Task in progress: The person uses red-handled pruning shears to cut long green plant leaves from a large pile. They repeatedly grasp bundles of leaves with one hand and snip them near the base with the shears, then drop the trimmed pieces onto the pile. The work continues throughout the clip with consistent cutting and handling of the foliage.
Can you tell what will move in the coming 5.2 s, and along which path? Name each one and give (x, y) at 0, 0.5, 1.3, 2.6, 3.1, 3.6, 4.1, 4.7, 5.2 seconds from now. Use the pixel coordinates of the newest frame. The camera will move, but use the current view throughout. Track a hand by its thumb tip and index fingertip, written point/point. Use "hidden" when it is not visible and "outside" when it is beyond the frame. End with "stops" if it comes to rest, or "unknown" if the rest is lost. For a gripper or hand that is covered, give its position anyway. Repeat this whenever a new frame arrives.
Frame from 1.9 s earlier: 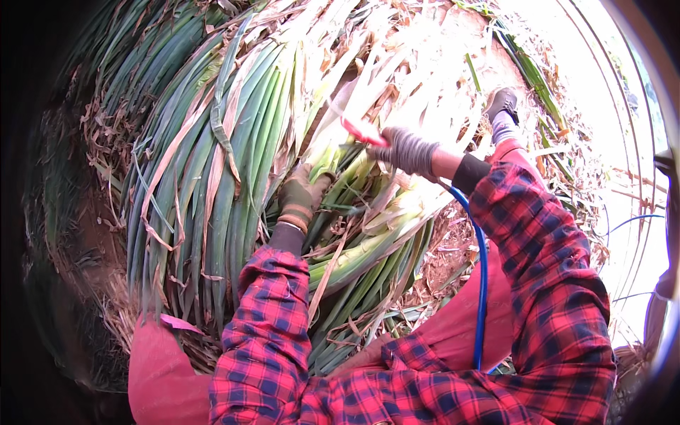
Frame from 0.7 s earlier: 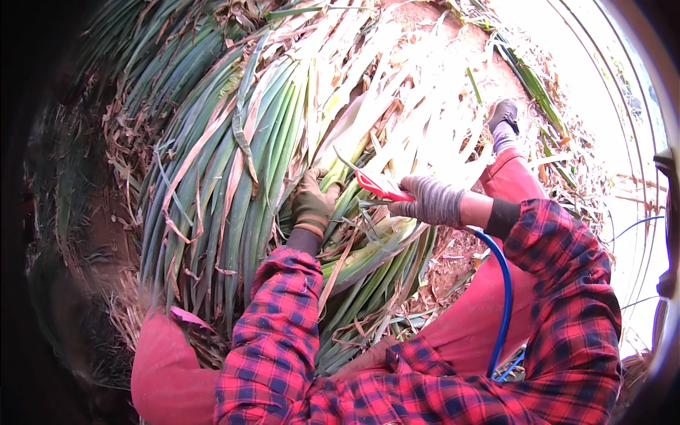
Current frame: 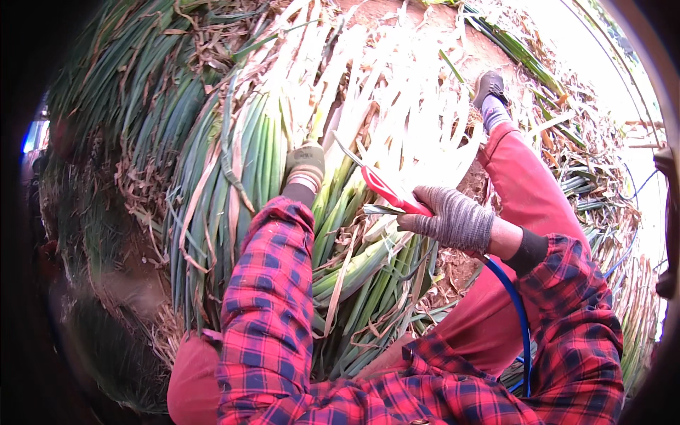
red-handled air gun tool with blue hose: (389, 193) (366, 181) (370, 100) (414, 188) (409, 264) (399, 176) (403, 90) (412, 158) (417, 144)
bunch of green onions: (314, 127) (308, 150) (303, 152) (293, 207) (338, 243) (337, 240) (344, 232) (352, 219) (363, 246)
left hand: (311, 150)/(306, 148) (317, 149)/(305, 152) (313, 147)/(307, 162) (296, 236)/(270, 197) (342, 272)/(332, 244) (345, 275)/(330, 244) (350, 274)/(328, 233) (360, 254)/(338, 227) (375, 294)/(361, 264)
right hand: (400, 225)/(416, 216) (373, 207)/(390, 196) (359, 111)/(380, 116) (423, 223)/(434, 219) (418, 293)/(431, 281) (396, 195)/(416, 197) (396, 104)/(415, 116) (410, 180)/(426, 182) (414, 164)/(429, 165)

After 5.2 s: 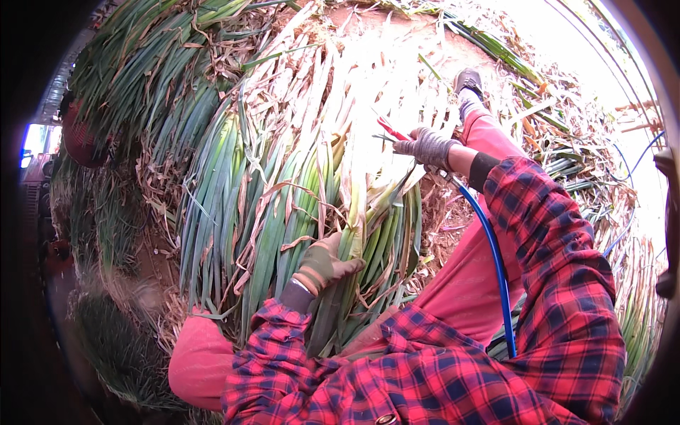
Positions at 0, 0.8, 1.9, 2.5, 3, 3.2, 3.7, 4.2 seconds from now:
red-handled air gun tool with blue hose: (394, 132) (392, 131) (373, 146) (359, 109) (372, 241) (369, 182) (376, 135) (371, 150)
left hand: (361, 263)/(350, 238) (332, 167)/(315, 157) (327, 220)/(312, 211) (325, 219)/(315, 213) (318, 214)/(305, 208) (317, 218)/(300, 208) (320, 212)/(305, 201) (302, 173)/(286, 153)
right hand: (391, 147)/(408, 150) (390, 151)/(404, 154) (370, 161)/(389, 166) (357, 117)/(377, 125) (379, 258)/(394, 251) (372, 206)/(388, 210) (372, 155)/(388, 162) (369, 172)/(389, 176)

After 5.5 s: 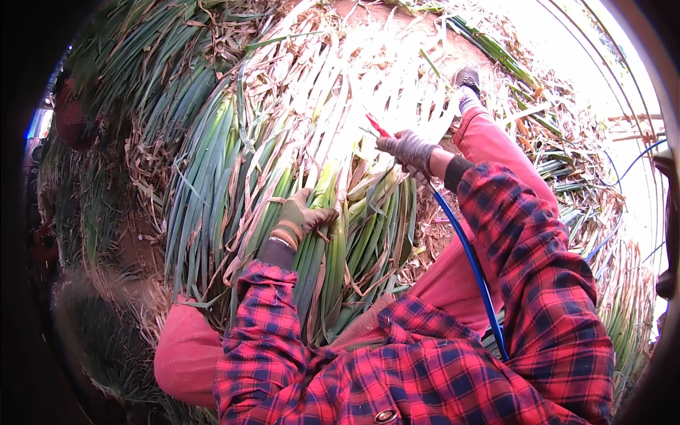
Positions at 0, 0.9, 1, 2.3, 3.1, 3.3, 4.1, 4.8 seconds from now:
red-handled air gun tool with blue hose: (378, 127) (386, 196) (381, 224) (387, 173) (367, 112) (359, 91) (368, 227) (367, 136)
bunch of green onions: (324, 191) (322, 193) (320, 193) (308, 196) (312, 196) (310, 200) (311, 198) (318, 196)
left hand: (336, 210)/(321, 194) (332, 206)/(308, 190) (328, 202)/(304, 186) (313, 209)/(304, 192) (317, 212)/(312, 194) (318, 213)/(313, 195) (315, 210)/(311, 198) (322, 215)/(304, 204)
right hand: (376, 144)/(388, 152) (387, 218)/(398, 220) (388, 250)/(398, 248) (389, 199)/(398, 203) (361, 124)/(376, 134) (354, 101)/(371, 113) (378, 251)/(391, 245) (364, 151)/(382, 158)

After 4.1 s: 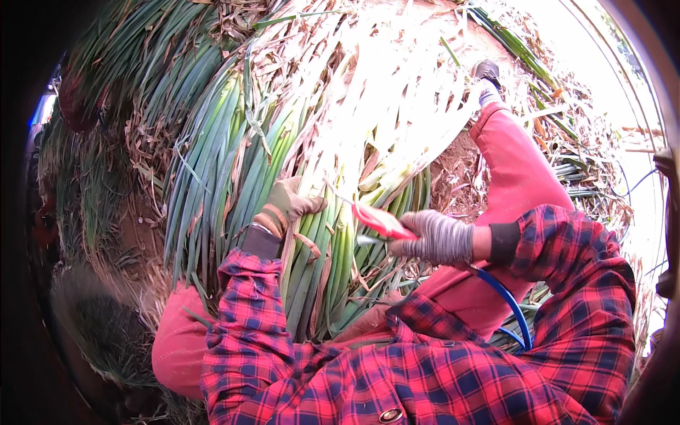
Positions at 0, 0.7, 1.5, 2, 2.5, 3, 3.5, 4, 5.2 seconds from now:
red-handled air gun tool with blue hose: (380, 222) (382, 124) (400, 137) (405, 137) (418, 135) (398, 202) (422, 134) (435, 100) (398, 157)
bunch of green onions: (319, 186) (326, 184) (346, 209) (359, 205) (359, 205) (359, 205) (359, 205) (359, 205) hidden
bunch of green onions: hidden hidden hidden (289, 111) (303, 159) (323, 172) (331, 173) (330, 174) (326, 169)
left hand: (323, 200)/(318, 186) (330, 206)/(312, 193) (352, 232)/(341, 210) (300, 122)/(283, 102) (302, 176)/(301, 173) (332, 195)/(311, 189) (331, 196)/(312, 189) (332, 197)/(309, 183) (304, 164)/(283, 145)
right hand: (389, 249)/(403, 242) (379, 140)/(397, 148) (405, 164)/(416, 170) (411, 161)/(418, 172) (420, 160)/(427, 172) (397, 234)/(411, 232) (414, 151)/(426, 163) (424, 116)/(434, 129) (403, 188)/(406, 192)

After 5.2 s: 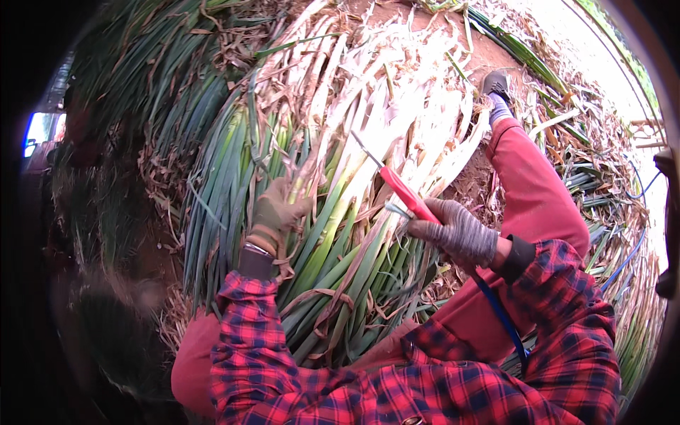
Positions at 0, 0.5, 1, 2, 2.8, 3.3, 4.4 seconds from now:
red-handled air gun tool with blue hose: (404, 193) (378, 200) (371, 117) (395, 166) (404, 165) (404, 174) (409, 116)
left hand: (314, 200)/(292, 179) (340, 216)/(308, 195) (344, 218)/(317, 203) (335, 211)/(318, 199) (316, 144)/(306, 136) (316, 160)/(295, 150) (315, 194)/(321, 182)
right hand: (410, 228)/(414, 227) (379, 228)/(395, 228) (369, 129)/(389, 142) (395, 191)/(409, 199) (408, 193)/(418, 203) (406, 201)/(418, 209) (405, 131)/(418, 144)

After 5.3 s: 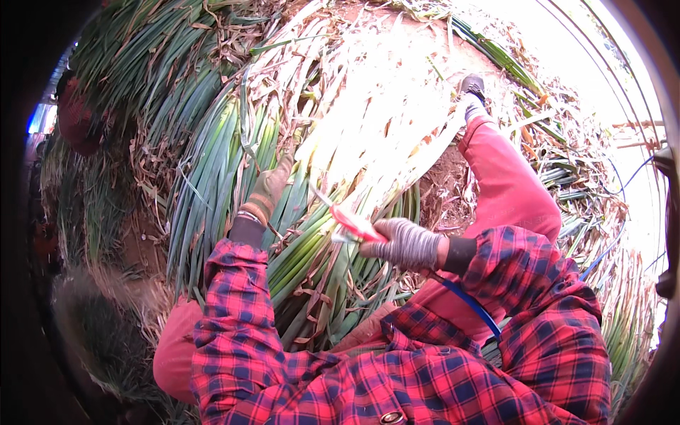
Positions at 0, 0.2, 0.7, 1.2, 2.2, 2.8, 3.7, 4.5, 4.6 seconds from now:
red-handled air gun tool with blue hose: (355, 226) (372, 173) (381, 136) (385, 128) (395, 152) (394, 153) (388, 144) (405, 138) (409, 139)
single green onion: hidden hidden hidden hidden hidden (314, 130) (299, 151) (270, 181) (263, 215)
left hand: (289, 169)/(285, 163) (294, 159)/(296, 171) (296, 162)/(300, 175) (315, 175)/(302, 180) (304, 134)/(302, 126) (312, 137)/(299, 129) (292, 157)/(283, 152) (267, 215)/(272, 218) (262, 258)/(266, 263)
right hand: (362, 239)/(375, 237) (366, 198)/(378, 208) (375, 149)/(388, 161) (379, 140)/(392, 150) (398, 175)/(403, 185) (396, 176)/(398, 184) (383, 170)/(391, 178) (402, 164)/(407, 173) (405, 165)/(410, 175)

